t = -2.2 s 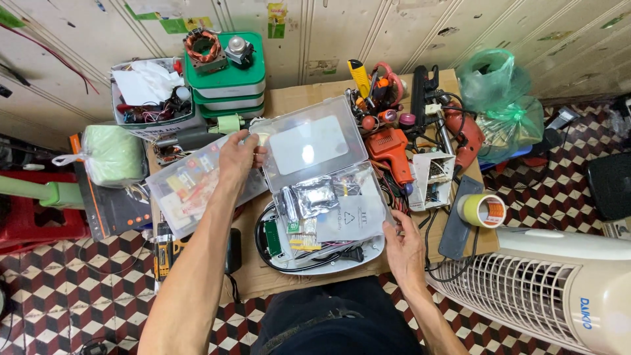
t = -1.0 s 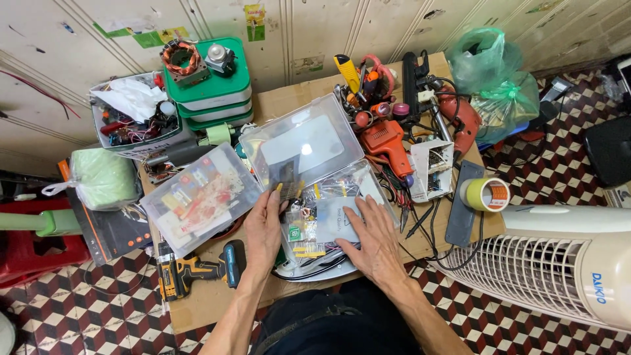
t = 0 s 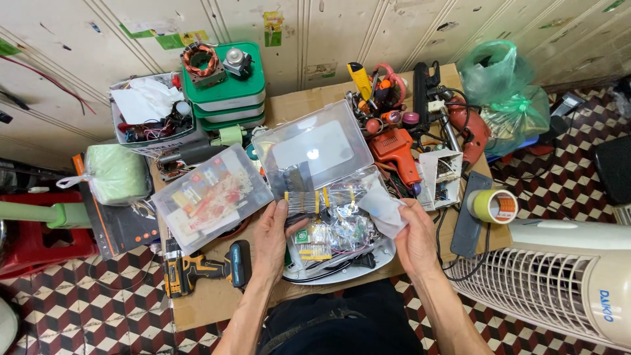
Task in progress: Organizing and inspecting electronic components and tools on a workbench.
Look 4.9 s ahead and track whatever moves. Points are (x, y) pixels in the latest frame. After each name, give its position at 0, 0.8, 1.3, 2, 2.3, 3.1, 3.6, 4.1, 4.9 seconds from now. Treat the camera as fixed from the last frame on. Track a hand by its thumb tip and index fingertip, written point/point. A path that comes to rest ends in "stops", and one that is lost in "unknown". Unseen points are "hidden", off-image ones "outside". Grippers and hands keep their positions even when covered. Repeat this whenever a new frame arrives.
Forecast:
white pouch with recycling symbol: (384, 208) (379, 225) (375, 215) (379, 189) (377, 176) (380, 215) (366, 197) (267, 214) (315, 209)
silver anti-static bag: (292, 182) (328, 203) stops
resistor strip with yellow tape: (302, 201) (331, 213) stops
left hand: (282, 203)/(297, 200) (360, 236)/(372, 213) (333, 213)/(348, 206) (340, 209)/(347, 200) (337, 205)/(341, 195) (346, 209)/(337, 172) (339, 196)/(344, 174) (261, 226)/(256, 200) (322, 219)/(296, 206)
right hand: (403, 207)/(398, 201) (383, 206)/(380, 204) (392, 196)/(389, 187) (396, 190)/(391, 181) (397, 175)/(389, 166) (405, 197)/(395, 197) (375, 181)/(365, 174) (410, 222)/(404, 214) (374, 226)/(374, 224)

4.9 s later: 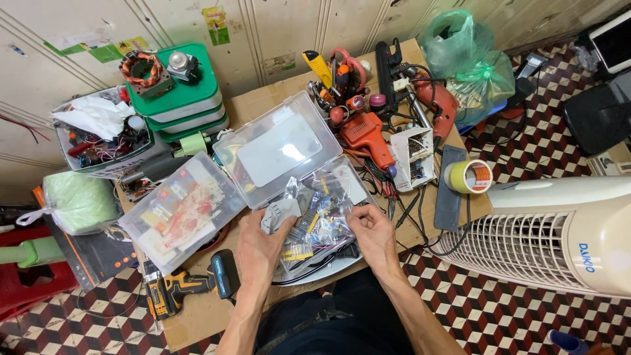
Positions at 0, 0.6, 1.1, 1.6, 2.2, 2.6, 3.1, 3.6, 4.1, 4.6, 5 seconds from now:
white pouch with recycling symbol: (280, 214) (281, 201) (253, 208) (239, 218) (231, 243) (199, 258) (198, 258) (214, 234) (202, 259) (211, 253) (220, 246)
silver anti-static bag: (308, 205) (308, 205) (279, 208) (261, 210) (247, 223) (214, 238) (206, 240) (220, 222) (213, 238) (221, 236) (233, 230)
resistor strip with yellow tape: (309, 217) (309, 217) (309, 217) (309, 217) (309, 217) (309, 217) (287, 221) (241, 220) (229, 241) (237, 239) (250, 235)
clear zip bag of potentiometers: (330, 222) (329, 219) (327, 214) (317, 216) (255, 240) (224, 253) (224, 251) (238, 224) (226, 244) (233, 241) (244, 235)
left hand: (294, 220)/(266, 211) (290, 207)/(277, 201) (264, 215)/(264, 207) (251, 221)/(255, 220) (256, 237)/(254, 229) (224, 245)/(220, 235) (227, 242)/(215, 230) (249, 215)/(239, 204) (233, 236)/(221, 227) (242, 233)/(232, 224) (251, 230)/(243, 221)
right hand: (348, 219)/(349, 217) (340, 213)/(338, 206) (357, 215)/(356, 212) (366, 214)/(366, 212) (273, 250)/(269, 244) (312, 227)/(311, 206) (314, 216)/(313, 207) (275, 219)/(272, 208) (314, 238)/(318, 214) (322, 228)/(324, 225) (336, 219)/(337, 215)

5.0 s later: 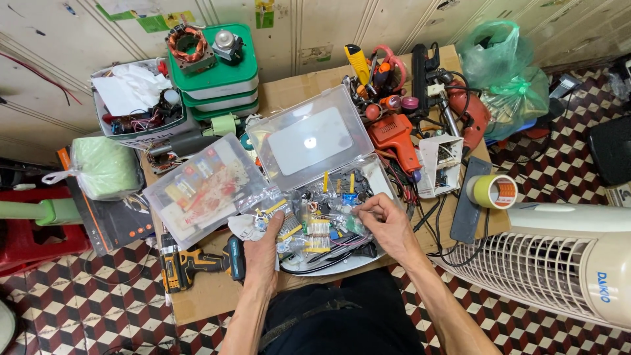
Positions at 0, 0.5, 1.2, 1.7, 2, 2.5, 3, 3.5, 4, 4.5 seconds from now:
white pouch with recycling symbol: (246, 227) (246, 229) (242, 228) (252, 224) (283, 222) (276, 214) (274, 210) (260, 206) (197, 222) (205, 219)
silver anti-static bag: (275, 212) (276, 214) (273, 213) (285, 213) (318, 207) (312, 203) (313, 199) (305, 194) (239, 190) (255, 193)
resistor strip with yellow tape: (283, 220) (282, 221) (278, 220) (288, 219) (325, 217) (317, 211) (318, 209) (307, 204) (239, 201) (251, 203)
clear zip bag of potentiometers: (269, 220) (269, 221) (267, 221) (277, 219) (310, 217) (304, 209) (302, 206) (292, 200) (225, 201) (237, 201)
small clear zip bag: hidden hidden (332, 209) (332, 205) (333, 188) (332, 192) (334, 194) (330, 190) hidden hidden
left hand: (279, 215)/(269, 205) (279, 217)/(271, 209) (275, 217)/(268, 211) (284, 215)/(274, 205) (321, 218)/(317, 205) (320, 214)/(313, 198) (322, 214)/(312, 192) (307, 207)/(302, 188) (234, 205)/(224, 185) (248, 208)/(238, 186)
right hand: (361, 215)/(362, 212) (338, 227)/(340, 209) (338, 216)/(336, 215) (342, 209)/(339, 203) (337, 195)/(337, 188) (347, 191)/(339, 177) (349, 186)/(337, 183) (344, 188)/(331, 181) (331, 217)/(332, 212) (323, 216)/(319, 210)

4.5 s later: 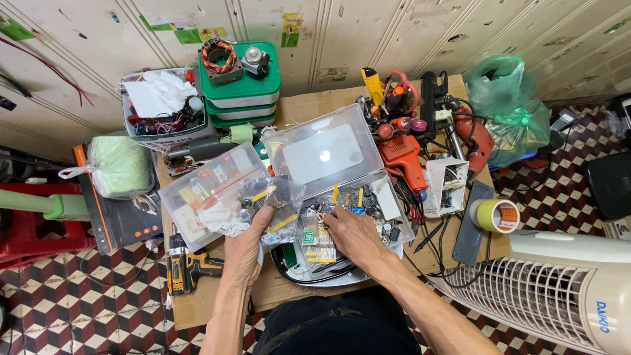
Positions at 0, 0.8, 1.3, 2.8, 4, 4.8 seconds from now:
white pouch with recycling symbol: (225, 221) (232, 219) (237, 219) (247, 216) (277, 211) (315, 210)
silver anti-static bag: (274, 199) (279, 200) (282, 202) (295, 201) (328, 209) (363, 213)
resistor strip with yellow tape: (273, 208) (283, 210) (285, 212) (296, 211) (319, 217) (357, 222)
clear zip bag of potentiometers: (256, 206) (265, 209) (268, 211) (280, 208) (308, 212) (345, 215)
left hand: (268, 213)/(257, 192) (277, 214)/(265, 195) (280, 216)/(269, 197) (295, 214)/(281, 193) (324, 214)/(305, 188) (362, 221)/(347, 205)
right hand: (334, 227)/(330, 221) (337, 227)/(340, 226) (345, 231)/(347, 229) (371, 221)/(374, 227) (443, 248)/(440, 249) (477, 229)/(471, 226)

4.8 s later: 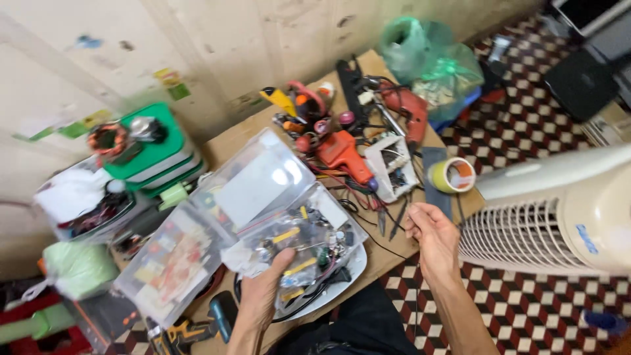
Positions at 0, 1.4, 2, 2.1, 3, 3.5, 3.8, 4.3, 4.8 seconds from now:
white pouch with recycling symbol: (243, 259) (197, 303) (275, 258) (287, 252) hidden hidden hidden (249, 273) (249, 273)
silver anti-static bag: (294, 242) (252, 261) (298, 252) (304, 244) hidden hidden hidden hidden hidden
resistor strip with yellow tape: (294, 250) (243, 281) (300, 282) (301, 279) (267, 302) stops
clear zip bag of potentiometers: (276, 251) (237, 274) (274, 261) (280, 257) hidden hidden hidden hidden hidden
small clear zip bag: hidden (269, 259) (342, 227) (344, 232) (285, 251) (279, 257) (281, 256) (310, 251) hidden
left hand: (289, 254)/(280, 236) (252, 278)/(246, 257) (301, 266)/(292, 249) (307, 258)/(287, 226) (311, 271)/(272, 219) (305, 269)/(275, 235) (306, 270)/(277, 231) (206, 295)/(189, 284) (286, 270)/(266, 243)
right hand: (414, 210)/(409, 208) (279, 255)/(274, 246) (360, 222)/(357, 214) (362, 222)/(359, 216) (301, 249)/(298, 236) (295, 253)/(293, 242) (298, 256)/(292, 238) (317, 244)/(313, 239) (297, 233)/(302, 215)

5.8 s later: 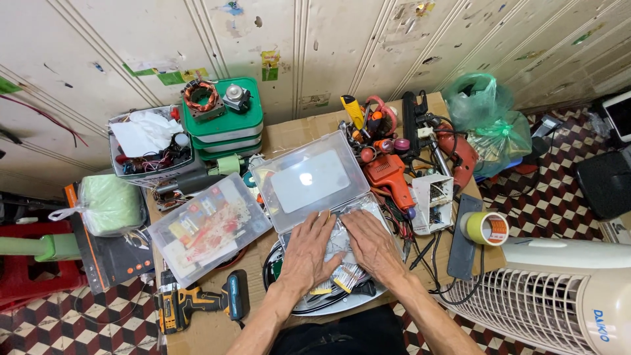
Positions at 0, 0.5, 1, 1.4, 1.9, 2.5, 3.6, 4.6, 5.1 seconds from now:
left hand: (341, 256)/(331, 216) (339, 253)/(333, 221) (350, 272)/(341, 235) (337, 261)/(339, 236) (341, 287)/(342, 252) (344, 270)/(346, 246) (338, 260)/(325, 226) (181, 259)/(185, 261) (239, 211)/(235, 204)
right hand: (352, 236)/(344, 215) (349, 233)/(353, 209) (348, 233)/(349, 212) (358, 257)/(356, 230) (367, 271)/(358, 250) (356, 266)/(353, 242) (339, 238)/(335, 216) (358, 239)/(366, 213) (399, 228)/(406, 214)

